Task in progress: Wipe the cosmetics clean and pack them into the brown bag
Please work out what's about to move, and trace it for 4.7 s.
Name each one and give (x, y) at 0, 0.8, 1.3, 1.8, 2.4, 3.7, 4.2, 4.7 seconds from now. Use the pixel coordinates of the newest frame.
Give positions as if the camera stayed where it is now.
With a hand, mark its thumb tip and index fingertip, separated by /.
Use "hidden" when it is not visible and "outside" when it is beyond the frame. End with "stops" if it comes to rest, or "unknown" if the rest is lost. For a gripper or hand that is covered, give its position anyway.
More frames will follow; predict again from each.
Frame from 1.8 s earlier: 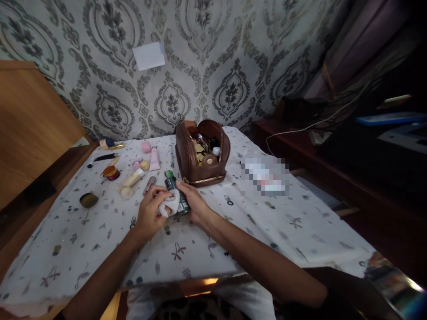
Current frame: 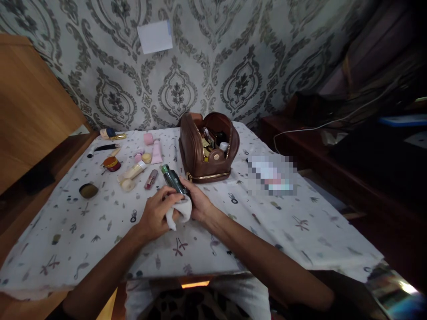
dark green bottle with green cap: (175, 185) (179, 185) (174, 193) (178, 184) (258, 100) (204, 133) stops
white wipe: (179, 212) (180, 212) (160, 184) (168, 199) (186, 185) (191, 194) (184, 202) (184, 201)
left hand: (178, 206)/(186, 198) (177, 208)/(186, 202) (159, 186)/(159, 185) (178, 204)/(174, 188) (197, 188)/(196, 184) (199, 195)/(198, 195) (191, 200)/(190, 209) (190, 196)/(191, 210)
right hand: (176, 176)/(173, 183) (178, 173)/(177, 182) (174, 179)/(172, 183) (175, 187)/(175, 170) (273, 77)/(265, 81) (204, 137)/(201, 131) unknown

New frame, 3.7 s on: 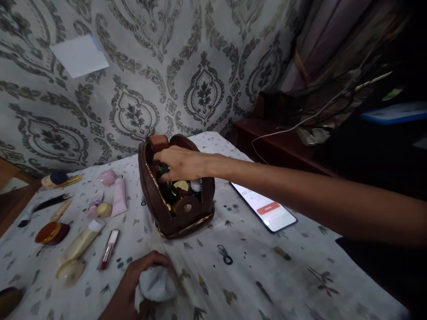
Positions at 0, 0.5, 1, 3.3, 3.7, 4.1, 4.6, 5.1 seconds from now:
white wipe: (155, 284) (154, 282) (153, 284) (118, 266) (77, 240) (52, 223) hidden hidden
left hand: (166, 289)/(171, 272) (162, 279)/(166, 287) (159, 274)/(167, 291) (124, 269)/(124, 270) unknown

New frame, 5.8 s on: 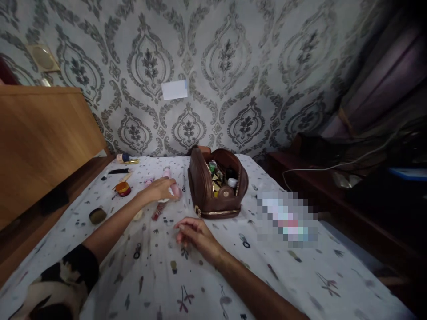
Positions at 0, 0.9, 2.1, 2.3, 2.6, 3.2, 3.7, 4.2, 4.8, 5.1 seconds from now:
white wipe: hidden (130, 186) (181, 227) (171, 219) (171, 223) (176, 224) stops
red jar with gold lid: (123, 188) hidden (188, 235) (182, 229) (183, 228) (187, 221) (187, 218) (186, 215) stops
left hand: (178, 198)/(176, 187) (133, 187)/(132, 183) (186, 223)/(188, 221) (178, 212)/(181, 212) (178, 213)/(182, 213) (185, 227)/(185, 214) (183, 223)/(184, 211) (183, 221)/(182, 208) stops
right hand: (179, 225)/(175, 229) (177, 226)/(174, 230) (172, 244)/(174, 217) (171, 245)/(177, 207) (172, 244)/(179, 207) (177, 233)/(182, 208) (183, 231)/(182, 207) (185, 230)/(184, 207) stops

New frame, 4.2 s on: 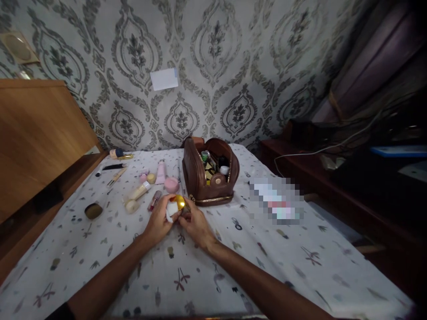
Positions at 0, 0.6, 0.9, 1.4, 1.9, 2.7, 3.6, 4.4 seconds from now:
white wipe: (171, 211) (173, 210) (173, 210) (158, 183) hidden hidden (156, 197) (145, 192)
pink cosmetic tube: (161, 174) (161, 174) (161, 174) (161, 174) (161, 172) hidden (171, 231) (162, 224)
left hand: (177, 210)/(176, 197) (178, 211)/(177, 197) (177, 212)/(177, 197) (157, 187)/(163, 181) (168, 174)/(165, 167) unknown
right hand: (180, 218)/(179, 197) (181, 216)/(180, 198) (180, 216)/(180, 198) (182, 215)/(182, 198) (183, 215)/(181, 198) (183, 197)/(178, 189) (169, 209)/(162, 212) (161, 221)/(161, 215)

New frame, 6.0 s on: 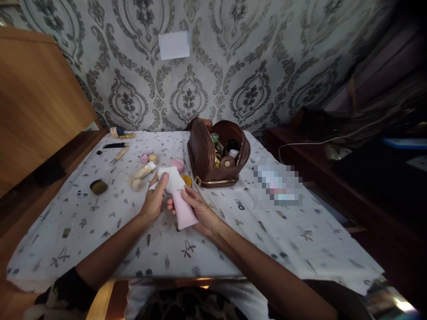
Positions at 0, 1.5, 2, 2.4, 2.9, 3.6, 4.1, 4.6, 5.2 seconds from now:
white wipe: (169, 180) (182, 189) (189, 206) (182, 198) (160, 175) (160, 174) (223, 112) (203, 118) (196, 135)
pink cosmetic tube: (181, 204) (195, 191) (204, 183) (193, 173) (177, 185) (196, 173) (263, 116) (245, 107) (215, 132)
left hand: (167, 173)/(171, 176) (185, 189)/(188, 179) (193, 204)/(196, 208) (190, 196)/(186, 202) (166, 174)/(164, 170) (170, 167)/(164, 162) (239, 105)/(228, 106) (210, 115)/(203, 112) (203, 134)/(199, 133)
right hand: (180, 191)/(177, 192) (194, 184)/(190, 177) (207, 173)/(201, 165) (185, 187)/(179, 179) (182, 199)/(176, 183) (217, 171)/(216, 168) (291, 106)/(282, 111) (253, 94)/(253, 97) (218, 129)/(214, 129)

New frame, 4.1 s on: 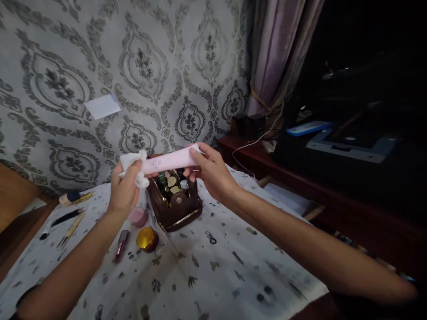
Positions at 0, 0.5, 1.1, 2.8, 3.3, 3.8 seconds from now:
white wipe: (135, 167) (134, 169) (134, 186) (109, 234) stops
pink cosmetic tube: (171, 160) (170, 145) (161, 169) hidden hidden hidden
left hand: (145, 158)/(141, 158) (138, 165)/(134, 163) (141, 182)/(140, 181) (116, 226)/(117, 225) stops
right hand: (186, 147)/(185, 150) (172, 134)/(172, 137) (162, 167)/(160, 168) (167, 174)/(162, 173) (165, 172)/(159, 172) (156, 173)/(157, 175)

